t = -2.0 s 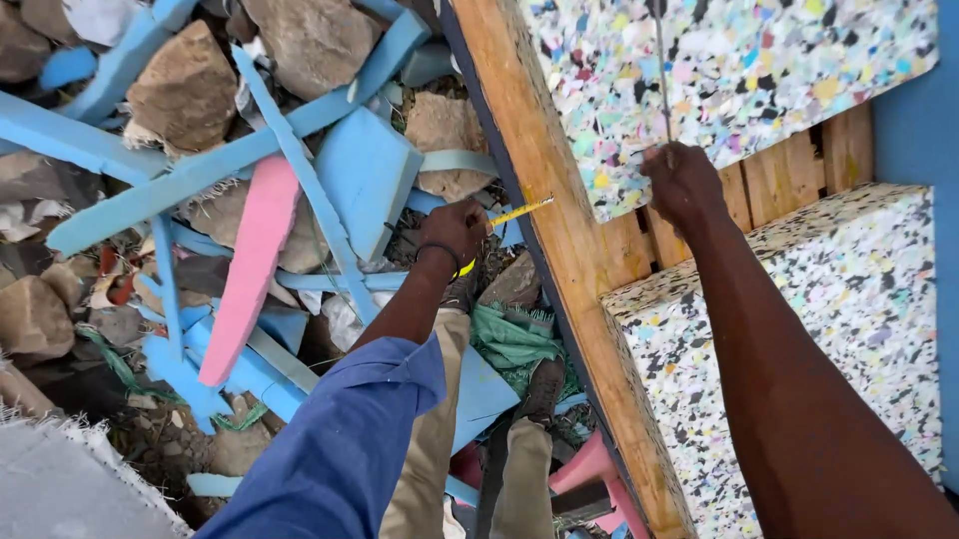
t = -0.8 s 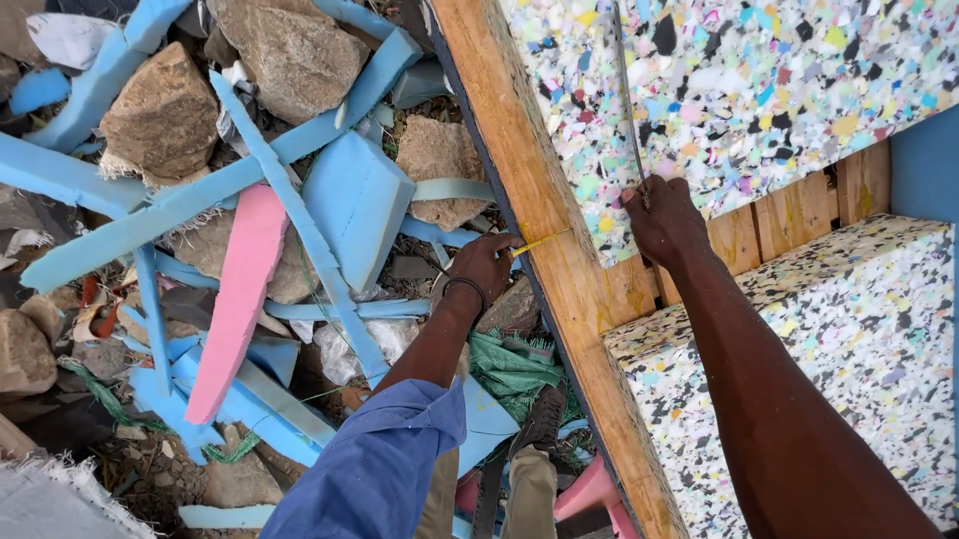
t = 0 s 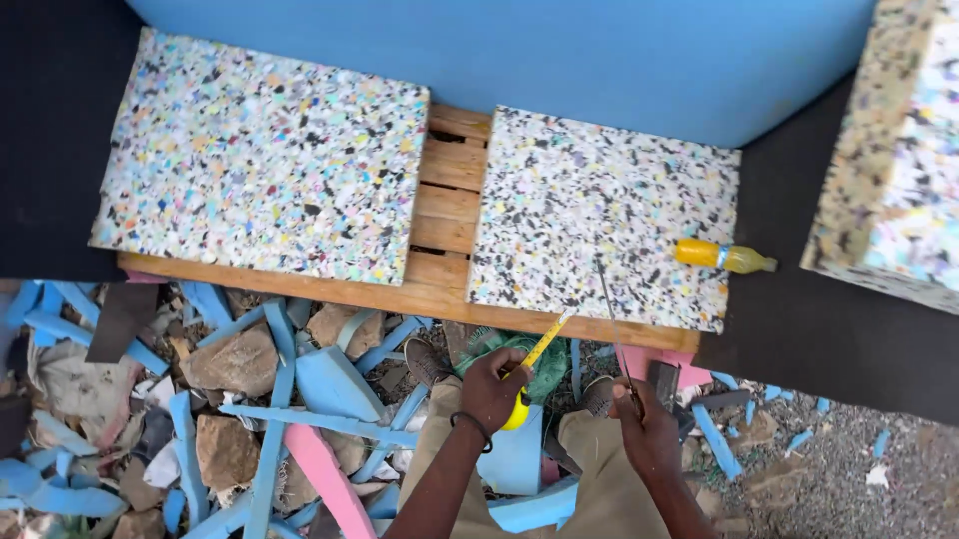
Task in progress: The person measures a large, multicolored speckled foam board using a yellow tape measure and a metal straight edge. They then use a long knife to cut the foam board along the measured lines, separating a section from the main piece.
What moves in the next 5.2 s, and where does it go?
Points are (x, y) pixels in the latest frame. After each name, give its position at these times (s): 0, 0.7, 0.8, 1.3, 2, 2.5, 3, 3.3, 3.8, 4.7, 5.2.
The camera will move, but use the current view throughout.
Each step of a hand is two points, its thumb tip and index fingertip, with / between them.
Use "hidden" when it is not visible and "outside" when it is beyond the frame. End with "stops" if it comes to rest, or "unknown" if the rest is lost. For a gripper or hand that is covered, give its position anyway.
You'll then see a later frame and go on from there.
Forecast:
yellow tape measure: (518, 401) outside outside outside outside outside outside outside outside outside outside
long thin metal knife blade: (616, 332) outside outside outside outside outside outside outside outside outside outside
left hand: (528, 369)/(528, 366) outside outside outside outside outside outside outside outside outside outside
right hand: (620, 392)/(616, 383) outside outside outside outside outside outside outside outside outside outside

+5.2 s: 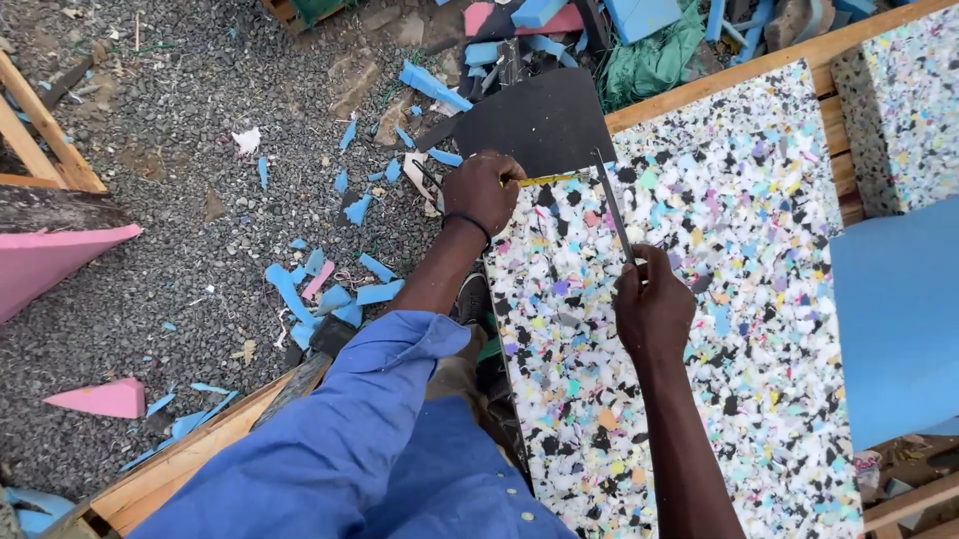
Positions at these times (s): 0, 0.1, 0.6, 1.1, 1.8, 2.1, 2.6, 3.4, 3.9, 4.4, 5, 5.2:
yellow tape measure: (524, 183) (522, 184) (526, 178) (525, 172) (524, 172) (522, 208) (565, 426) (589, 483) outside outside outside outside
long thin metal knife blade: (616, 213) (611, 208) (579, 143) (581, 155) (601, 198) (728, 346) (741, 434) (640, 426) outside outside outside (632, 531)
left hand: (514, 185)/(520, 180) (513, 188)/(518, 186) (516, 184)/(521, 182) (516, 177)/(521, 171) (513, 180)/(520, 172) (526, 204)/(534, 195) (584, 402)/(589, 394) (587, 481)/(590, 475) outside outside outside outside
right hand: (632, 266)/(634, 254) (627, 260)/(627, 246) (613, 205)/(595, 169) (607, 204)/(589, 173) (636, 252)/(613, 217) (730, 414)/(768, 367) (735, 501)/(728, 485) (646, 478)/(649, 461) outside outside outside outside

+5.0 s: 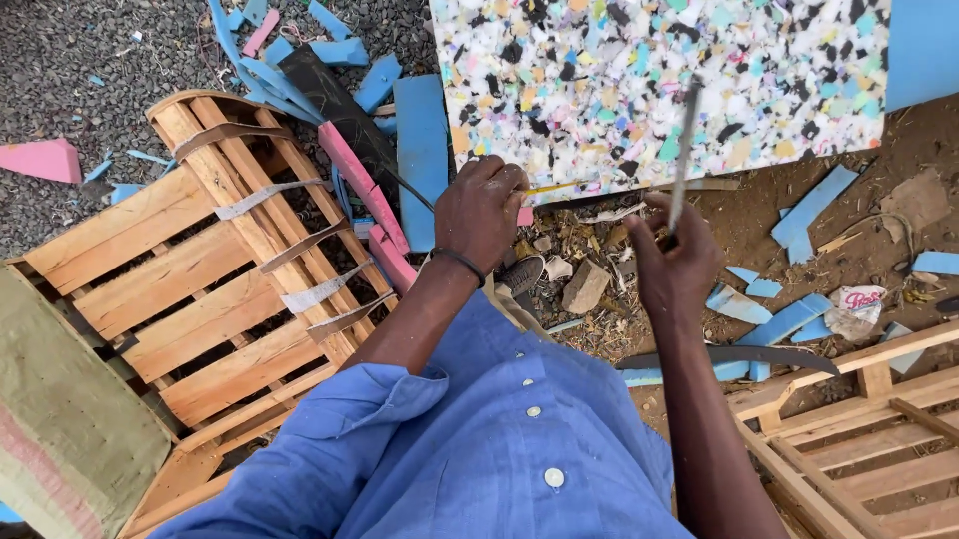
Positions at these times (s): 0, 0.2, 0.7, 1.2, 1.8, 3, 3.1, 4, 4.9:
long thin metal knife blade: (683, 157) (566, 121) (623, 121) (613, 186) (626, 148) (626, 158) (610, 187) (595, 143) (593, 140)
right hand: (634, 217)/(652, 201) (579, 182)/(581, 168) (628, 187)/(625, 182) (613, 251)/(615, 240) (623, 214)/(618, 206) (624, 222)/(620, 214) (618, 244)/(620, 234) (594, 213)/(591, 212) (583, 210)/(582, 217)

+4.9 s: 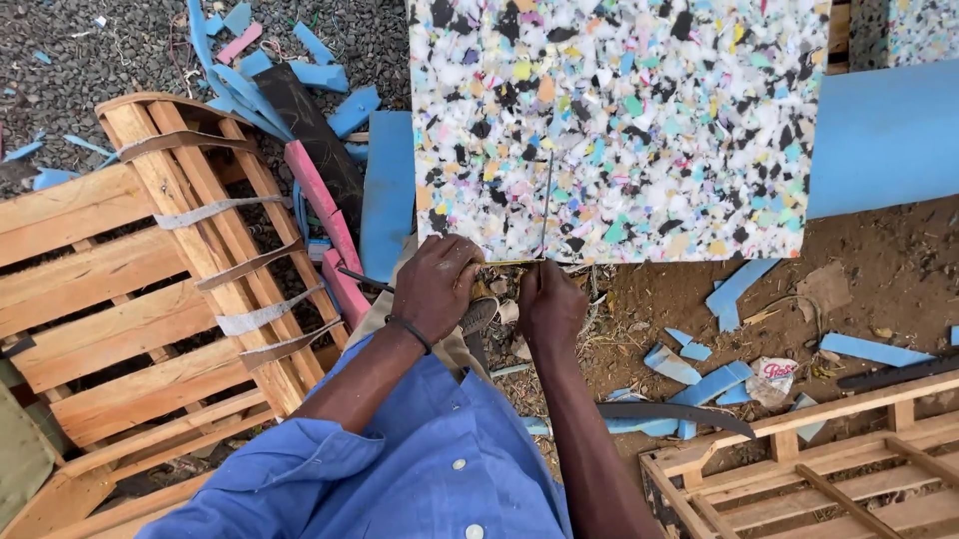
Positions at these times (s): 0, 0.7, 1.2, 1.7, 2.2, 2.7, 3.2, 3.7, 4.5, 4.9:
yellow tape measure: (491, 264) (490, 260) (494, 262) (498, 250) (487, 72) outside (485, 11) outside outside outside
long thin metal knife blade: (547, 207) (538, 258) (538, 256) (613, 304) (595, 32) (583, 8) outside outside outside outside
left hand: (476, 260)/(479, 259) (475, 255)/(478, 255) (482, 256)/(486, 254) (489, 249)/(491, 246) (472, 66)/(475, 71) outside (469, 3)/(478, 6) outside outside outside
right hand: (532, 271)/(530, 276) (520, 315)/(526, 307) (524, 311)/(531, 298) (593, 346)/(594, 334) (594, 116)/(593, 100) (596, 77)/(594, 69) (568, 46)/(576, 43) outside outside outside

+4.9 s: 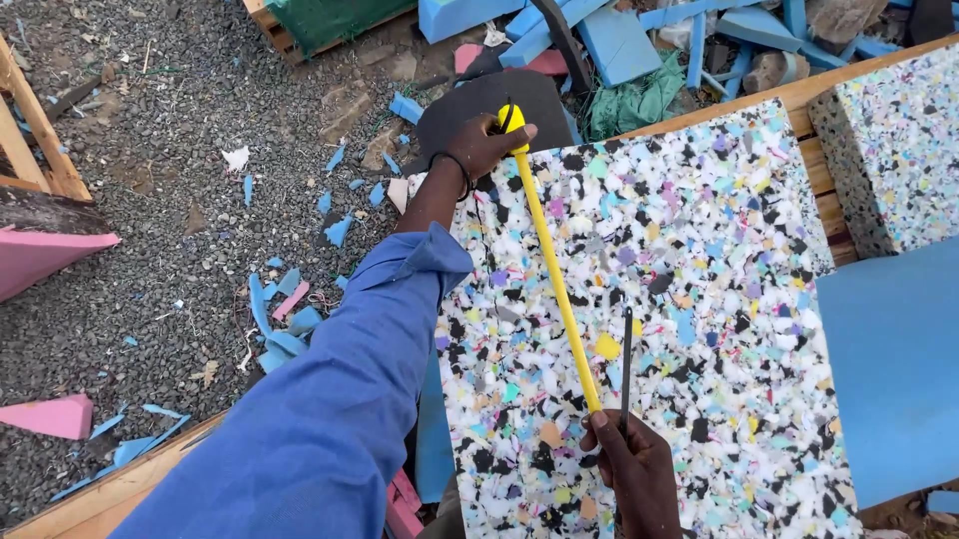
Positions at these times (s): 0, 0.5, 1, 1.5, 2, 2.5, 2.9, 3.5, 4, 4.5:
yellow tape measure: (550, 258) (550, 269) (553, 288) (576, 391) outside outside outside outside (592, 532) (583, 463)
long thin metal knife blade: (626, 374) (617, 389) (620, 410) outside outside outside outside outside outside outside
left hand: (533, 128)/(512, 130) (538, 131)/(511, 144) (551, 152)/(509, 97) (593, 371)/(567, 310) outside/(578, 475) outside/(587, 524) outside outside outside/(585, 469) outside/(590, 480)
right hand: (599, 411)/(586, 429) (592, 429)/(576, 443) (593, 456)/(581, 474) outside outside outside outside outside outside outside

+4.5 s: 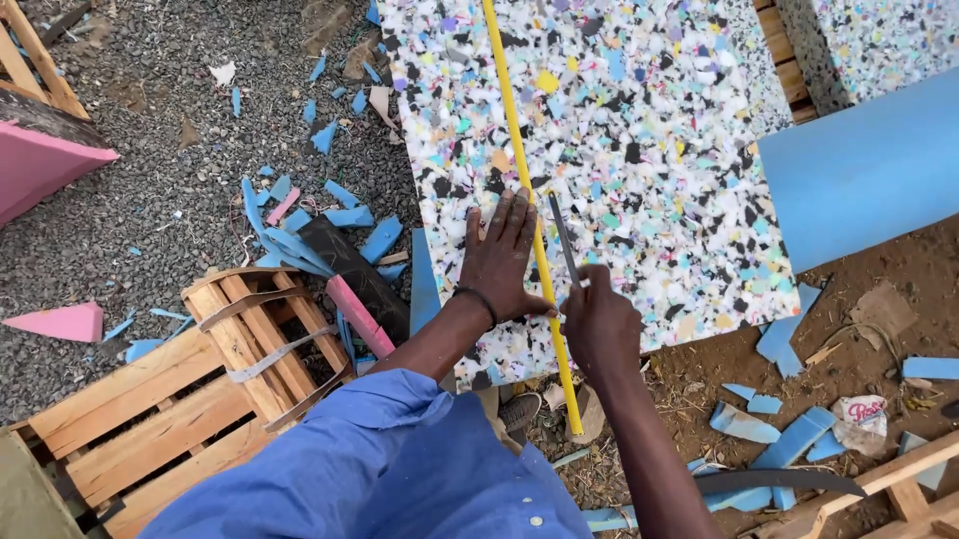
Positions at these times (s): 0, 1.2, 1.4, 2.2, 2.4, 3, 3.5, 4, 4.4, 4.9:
yellow tape measure: (529, 195) (523, 171) (522, 159) (523, 164) (516, 141) (510, 91) (511, 98) (508, 96) (512, 107) (511, 105)
long thin metal knife blade: (565, 243) (539, 157) (512, 71) (556, 186) (538, 156) (542, 162) outside outside (535, 172) outside
left hand: (557, 309)/(536, 209) (560, 320)/(534, 206) (563, 317)/(536, 203) (556, 310)/(536, 211) (519, 249)/(522, 230) (519, 111)/(500, 16) (522, 122)/(498, 21) (517, 116)/(495, 20) (522, 129)/(496, 8) (522, 127)/(495, 13)
right hand: (575, 290)/(577, 280) (560, 222)/(548, 169) (532, 118)/(523, 80) (550, 217)/(565, 208) (534, 192)/(539, 195) (529, 198)/(534, 198) outside outside (559, 237)/(546, 184) outside

